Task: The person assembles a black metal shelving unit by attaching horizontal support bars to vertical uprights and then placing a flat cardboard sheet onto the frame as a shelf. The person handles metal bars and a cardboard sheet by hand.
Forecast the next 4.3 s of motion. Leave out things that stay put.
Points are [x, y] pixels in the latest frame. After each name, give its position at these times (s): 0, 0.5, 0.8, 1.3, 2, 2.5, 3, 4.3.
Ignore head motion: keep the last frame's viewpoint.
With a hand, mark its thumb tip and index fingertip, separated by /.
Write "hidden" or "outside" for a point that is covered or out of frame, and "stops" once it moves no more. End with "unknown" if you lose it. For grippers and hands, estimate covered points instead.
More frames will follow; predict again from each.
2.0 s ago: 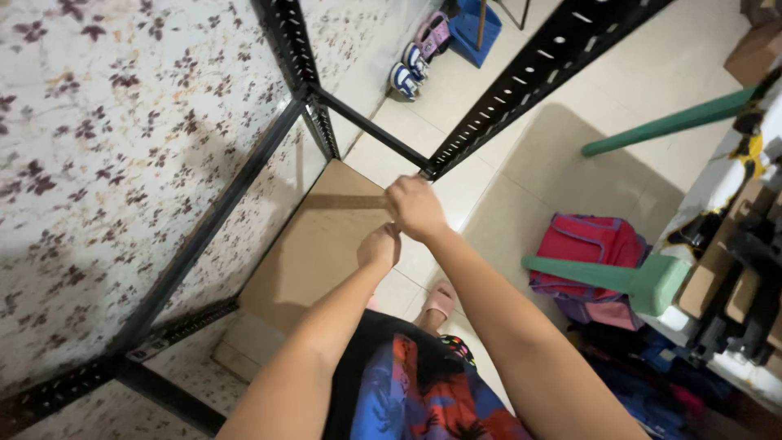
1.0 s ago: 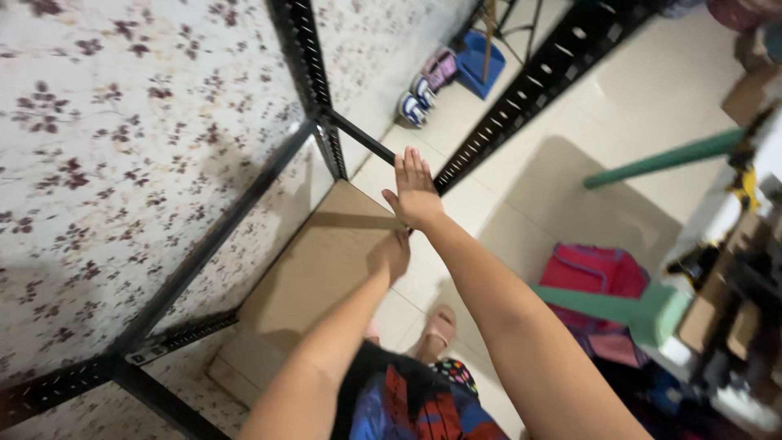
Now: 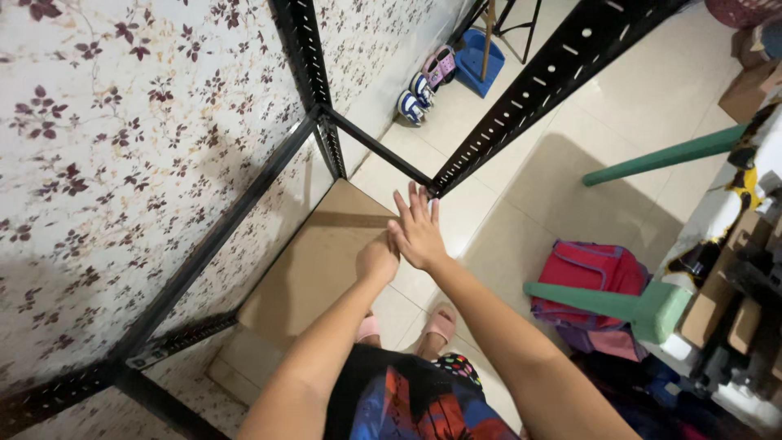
flat brown cardboard sheet: hidden outside outside outside outside outside outside [427, 211]
left hand: [396, 234]/[395, 239] [442, 229]/[438, 228] [510, 239]/[505, 237] [682, 274]/[694, 261] outside outside [769, 207]/outside [406, 240]/[405, 201]
right hand: [389, 223]/[397, 192] [450, 241]/[456, 211] [520, 251]/[535, 221] [684, 280]/[727, 253] outside outside outside [451, 210]/[442, 199]

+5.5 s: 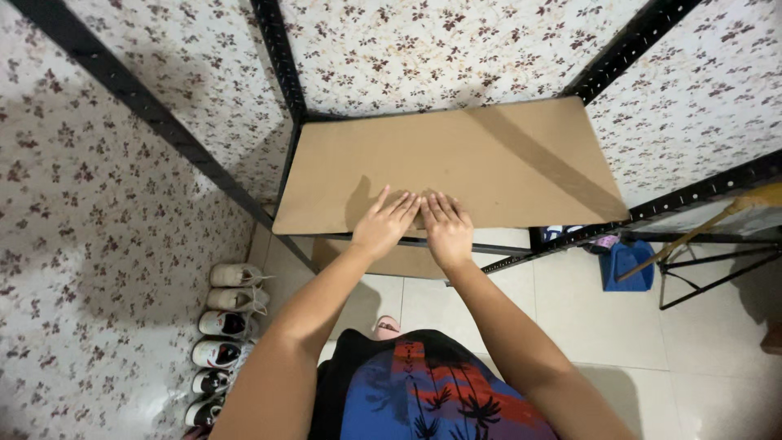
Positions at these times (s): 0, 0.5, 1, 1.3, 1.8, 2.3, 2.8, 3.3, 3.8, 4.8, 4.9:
flat brown cardboard sheet: [446, 165] [435, 176] [402, 162] [398, 148] [404, 144] [403, 149] [402, 157] [403, 158] [397, 155] [428, 175] [428, 175]
left hand: [405, 222]/[416, 198] [399, 226]/[411, 203] [393, 206]/[404, 181] [388, 185]/[399, 164] [384, 207]/[393, 185] [386, 228]/[392, 192] [380, 237]/[392, 198] [376, 227]/[394, 197] [350, 226]/[374, 197] [402, 230]/[399, 225] [408, 238]/[400, 234]
right hand: [432, 218]/[426, 199] [426, 223]/[421, 203] [423, 206]/[415, 181] [412, 192]/[408, 167] [408, 205]/[400, 184] [399, 232]/[401, 190] [429, 242]/[417, 203] [427, 242]/[417, 202] [442, 247]/[414, 198] [464, 268]/[456, 260] [456, 272]/[457, 272]

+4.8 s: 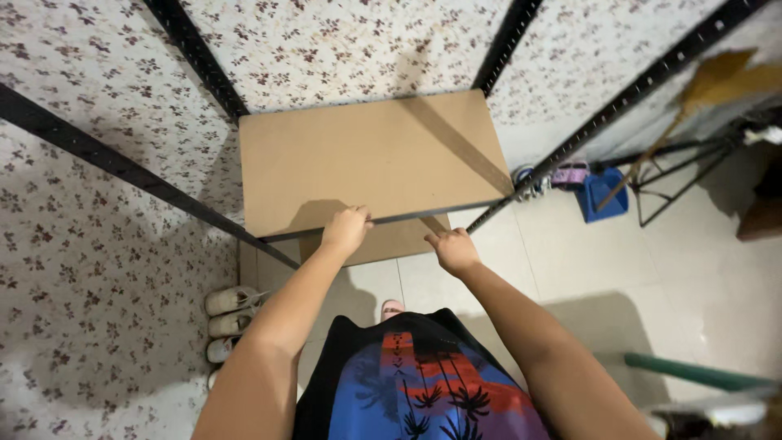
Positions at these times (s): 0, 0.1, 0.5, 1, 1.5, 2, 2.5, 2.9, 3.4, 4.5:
left hand: [369, 223]/[365, 219] [376, 229]/[368, 227] [411, 297]/[418, 252] [530, 369]/[546, 332] outside outside outside outside outside [560, 289]/[555, 266]
right hand: [438, 248]/[429, 241] [432, 253]/[432, 253] [442, 293]/[435, 262] [596, 381]/[622, 362] outside outside outside outside outside [681, 262]/outside

